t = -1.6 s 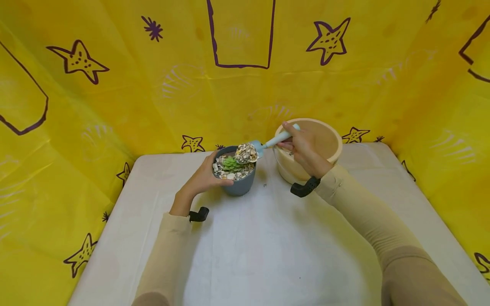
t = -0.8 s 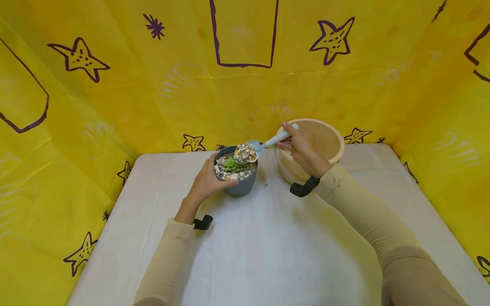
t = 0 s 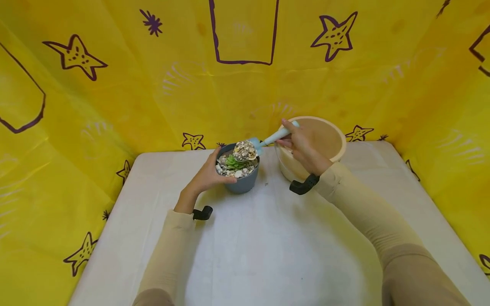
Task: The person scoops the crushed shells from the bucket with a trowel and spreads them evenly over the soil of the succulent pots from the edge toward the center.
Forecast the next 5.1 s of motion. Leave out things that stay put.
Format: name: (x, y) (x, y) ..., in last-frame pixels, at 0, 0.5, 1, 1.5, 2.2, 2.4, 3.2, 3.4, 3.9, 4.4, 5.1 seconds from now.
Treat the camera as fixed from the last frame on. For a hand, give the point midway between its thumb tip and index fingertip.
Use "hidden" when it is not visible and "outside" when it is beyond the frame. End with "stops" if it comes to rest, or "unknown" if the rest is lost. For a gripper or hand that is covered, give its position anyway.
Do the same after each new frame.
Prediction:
right hand: (280, 123) (278, 122) (276, 123) (274, 126) (271, 129) (270, 130) (276, 128) (276, 130) (272, 131) (270, 132) (273, 127)

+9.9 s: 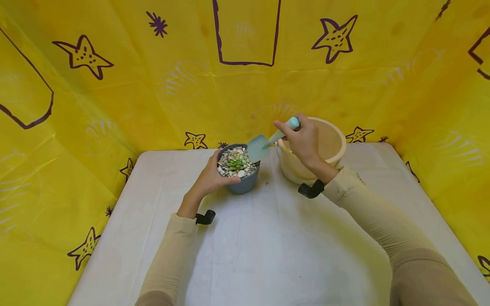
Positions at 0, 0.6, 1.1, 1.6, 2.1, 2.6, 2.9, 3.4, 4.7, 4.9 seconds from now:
light blue trowel: (270, 141) (279, 136) (287, 126) (303, 119) (317, 117) (319, 125) (317, 131) (313, 136) (312, 145) (312, 146)
right hand: (280, 126) (293, 115) (306, 103) (325, 97) (340, 94) (336, 103) (330, 109) (322, 117) (327, 126) (331, 126)

